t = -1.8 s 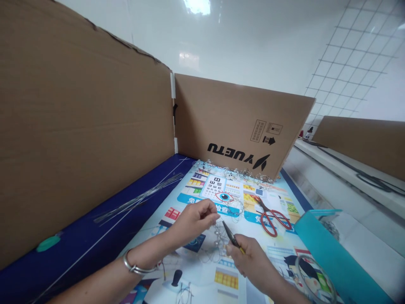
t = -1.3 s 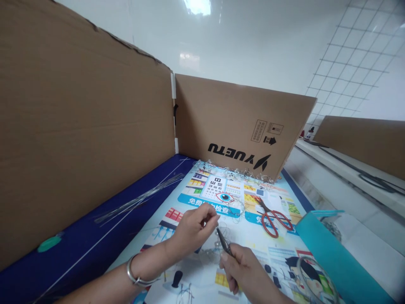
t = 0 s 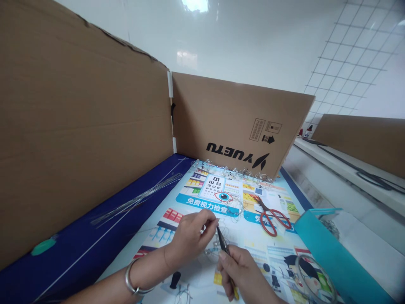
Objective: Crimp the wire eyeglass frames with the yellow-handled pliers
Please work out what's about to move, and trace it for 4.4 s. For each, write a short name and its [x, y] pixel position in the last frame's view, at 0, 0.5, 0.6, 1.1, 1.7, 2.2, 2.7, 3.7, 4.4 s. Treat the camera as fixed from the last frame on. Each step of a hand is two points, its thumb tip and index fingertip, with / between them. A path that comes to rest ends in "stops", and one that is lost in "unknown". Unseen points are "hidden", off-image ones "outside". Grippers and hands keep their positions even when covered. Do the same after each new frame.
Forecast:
yellow-handled pliers: [224, 247] [225, 246] [226, 247] [226, 249] [224, 268] [228, 248] [226, 246] [225, 248] [228, 251]
right hand: [221, 250]/[220, 268] [220, 250]/[220, 268] [220, 249]/[220, 267] [222, 256]/[226, 270] [223, 277]/[229, 283] [223, 253]/[233, 266] [222, 252]/[228, 266] [220, 253]/[222, 268] [226, 258]/[240, 270]

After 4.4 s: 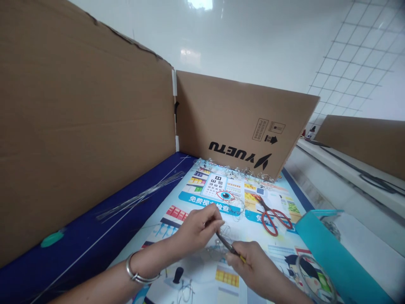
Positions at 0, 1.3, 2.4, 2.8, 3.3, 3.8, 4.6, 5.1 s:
yellow-handled pliers: [230, 248] [246, 234] [229, 214] [229, 215] [228, 215] [229, 212] [225, 218] [222, 216]
left hand: [220, 220]/[219, 227] [221, 222]/[220, 227] [214, 215]/[215, 220] [214, 216]/[215, 221] [216, 216]/[217, 221] [214, 218]/[217, 221] [207, 227]/[210, 220] [208, 221]/[213, 221]
right hand: [229, 255]/[242, 267] [237, 236]/[238, 244] [223, 218]/[224, 221] [223, 219]/[224, 223] [224, 217]/[228, 224] [224, 217]/[224, 220] [224, 220]/[223, 221] [226, 219]/[220, 218]

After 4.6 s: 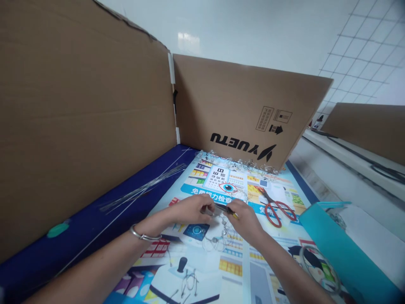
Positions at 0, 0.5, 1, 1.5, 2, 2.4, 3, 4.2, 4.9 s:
yellow-handled pliers: [228, 211] [224, 209] [227, 214] [224, 219] [225, 219] [226, 218] [223, 222] [219, 230] [212, 247]
silver wire frame piece: [219, 233] [221, 232] [217, 241] [215, 243] [215, 242] [214, 242] [213, 243] [206, 240] [203, 241]
left hand: [210, 220]/[213, 213] [211, 214]/[216, 213] [214, 218]/[211, 221] [213, 219]/[211, 222] [209, 216]/[211, 219] [210, 218]/[211, 221] [208, 222]/[213, 222] [208, 222]/[213, 222] [204, 224]/[209, 220]
right hand: [227, 213]/[226, 214] [229, 212]/[223, 210] [231, 216]/[225, 215] [229, 222]/[222, 222] [230, 220]/[223, 219] [231, 220]/[224, 217] [228, 221]/[221, 219] [226, 223]/[216, 223] [219, 234]/[212, 234]

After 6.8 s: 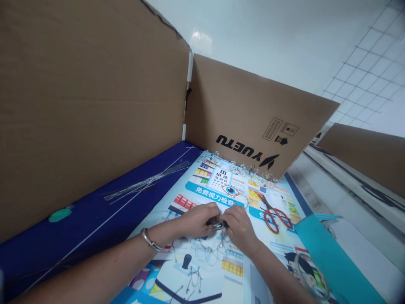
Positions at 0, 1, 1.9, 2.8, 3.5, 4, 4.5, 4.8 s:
yellow-handled pliers: [222, 225] [231, 231] [226, 230] stops
left hand: [215, 226]/[216, 224] [216, 219]/[217, 222] stops
right hand: [229, 221]/[221, 219] [242, 232]/[239, 234] [238, 231]/[234, 230] [239, 232]/[235, 228] [237, 230]/[234, 228] [237, 231]/[235, 229] [237, 234]/[234, 232] [237, 234]/[233, 232]

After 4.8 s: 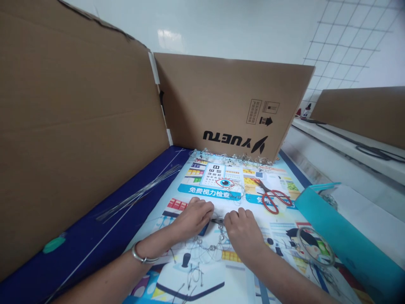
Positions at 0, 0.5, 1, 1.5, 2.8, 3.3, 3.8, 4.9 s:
yellow-handled pliers: [220, 221] [223, 223] [223, 224] [223, 225] [223, 228] [227, 227] [222, 229] [220, 228]
silver wire frame piece: [212, 242] [211, 244] [211, 246] [211, 247] [211, 250] stops
left hand: [209, 212]/[209, 218] [211, 213]/[210, 220] [211, 215]/[209, 222] [212, 218]/[210, 223] [214, 221]/[211, 226] [210, 222]/[210, 224] [209, 221]/[210, 224] [210, 218]/[211, 221]
right hand: [233, 223]/[230, 222] [235, 223]/[231, 221] [235, 222]/[231, 220] [237, 223]/[232, 221] [236, 226]/[232, 226] [243, 228]/[240, 228] [236, 229]/[233, 228] [233, 229]/[231, 229]

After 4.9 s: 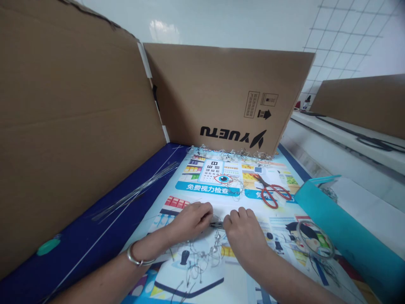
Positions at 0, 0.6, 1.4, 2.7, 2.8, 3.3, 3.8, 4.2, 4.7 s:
left hand: [208, 215]/[210, 218] [209, 216]/[210, 219] [211, 217]/[211, 220] [210, 219]/[211, 223] [211, 219]/[210, 223] [210, 219]/[210, 222] [210, 219]/[210, 223] [212, 223]/[211, 228] [210, 220]/[210, 224]
right hand: [232, 225]/[230, 225] [235, 224]/[233, 226] [235, 226]/[232, 226] [237, 228]/[234, 229] [237, 228]/[234, 228] [235, 227]/[232, 226] [236, 229]/[232, 228] [239, 229]/[235, 233] [239, 229]/[236, 230]

